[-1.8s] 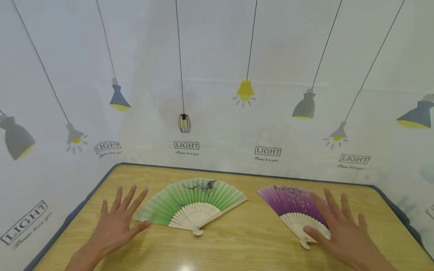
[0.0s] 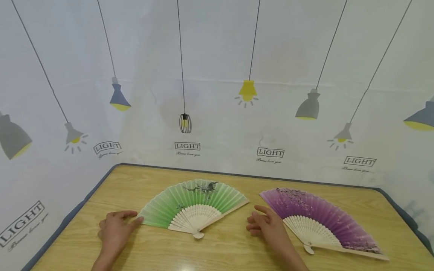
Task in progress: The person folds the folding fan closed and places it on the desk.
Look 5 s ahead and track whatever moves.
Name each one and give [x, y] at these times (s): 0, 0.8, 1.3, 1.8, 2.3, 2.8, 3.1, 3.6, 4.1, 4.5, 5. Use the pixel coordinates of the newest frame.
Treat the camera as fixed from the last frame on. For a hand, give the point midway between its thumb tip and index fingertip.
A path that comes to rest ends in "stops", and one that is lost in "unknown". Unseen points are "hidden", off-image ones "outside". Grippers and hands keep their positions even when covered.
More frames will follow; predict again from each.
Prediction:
green folding fan: [195, 205] [195, 205] [195, 208] [195, 211] [202, 194] [206, 187] [209, 190] [207, 199] [207, 205] [208, 208] [207, 213]
left hand: [144, 212] [145, 213] [145, 212] [144, 209] [146, 202] [152, 198] [156, 196] [158, 195] [163, 193] [167, 192] [169, 192]
right hand: [251, 205] [239, 207] [239, 206] [231, 206] [241, 201] [247, 200] [249, 198] [242, 198] [239, 200] [238, 200] [235, 203]

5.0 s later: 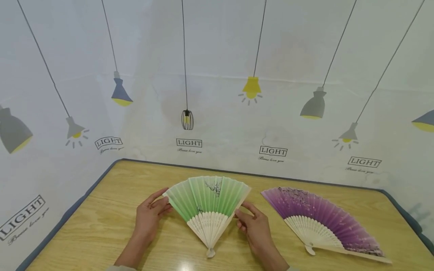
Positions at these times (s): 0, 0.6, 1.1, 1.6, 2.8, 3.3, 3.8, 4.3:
green folding fan: [208, 211] [207, 213] [208, 216] [207, 218] [207, 222] stops
left hand: [171, 190] [173, 190] [175, 191] [177, 192] [183, 194] [185, 195] [187, 195] [189, 196]
right hand: [236, 202] [234, 204] [232, 205] [231, 205] [228, 209] [226, 210] stops

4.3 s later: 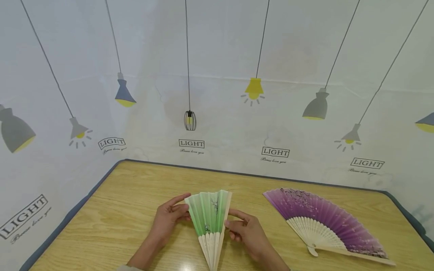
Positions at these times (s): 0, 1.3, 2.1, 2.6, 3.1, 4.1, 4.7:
left hand: [191, 196] [195, 198] [197, 198] [197, 198] [198, 199] [200, 201] [201, 201]
right hand: [226, 212] [223, 212] [222, 209] [221, 209] [222, 210] [219, 213] [217, 214]

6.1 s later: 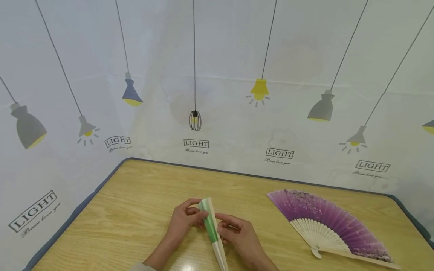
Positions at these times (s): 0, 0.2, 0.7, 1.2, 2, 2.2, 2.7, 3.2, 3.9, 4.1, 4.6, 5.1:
green folding fan: [213, 233] [212, 234] [210, 234] [211, 234] [216, 222] [215, 219] [212, 212] [205, 208] [199, 207] stops
left hand: [208, 203] [208, 202] [209, 202] [213, 202] [217, 194] [217, 191] [214, 187] [209, 184] [202, 184] [202, 184] [201, 185] [211, 178]
right hand: [217, 217] [217, 217] [216, 217] [220, 208] [225, 197] [223, 193] [218, 190] [212, 188] [205, 188] [205, 188] [205, 187] [234, 186]

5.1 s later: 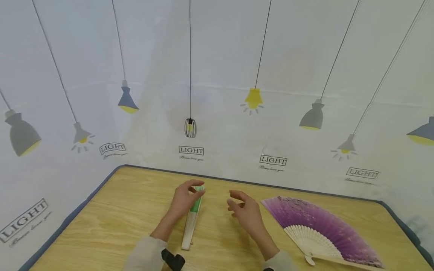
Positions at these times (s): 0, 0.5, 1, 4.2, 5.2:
purple folding fan: [317, 230] [317, 230] [317, 230] [292, 212] [285, 205]
left hand: [206, 185] [237, 193] [257, 201] [241, 195] [233, 190]
right hand: [229, 192] [274, 206] [324, 222] [345, 242] [347, 232]

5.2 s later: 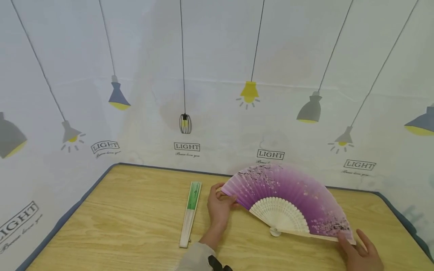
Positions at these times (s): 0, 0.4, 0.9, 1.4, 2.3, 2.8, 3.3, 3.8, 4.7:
purple folding fan: [283, 200] [280, 197] [279, 195] [273, 190] [259, 192] [257, 193] [256, 193] [253, 195] [251, 195]
left hand: [231, 186] [235, 185] [232, 184] [223, 184] [211, 187] [210, 185] stops
right hand: [345, 225] [327, 217] [302, 211] [296, 210] [281, 207] [278, 206] [277, 205] [273, 205] [271, 205]

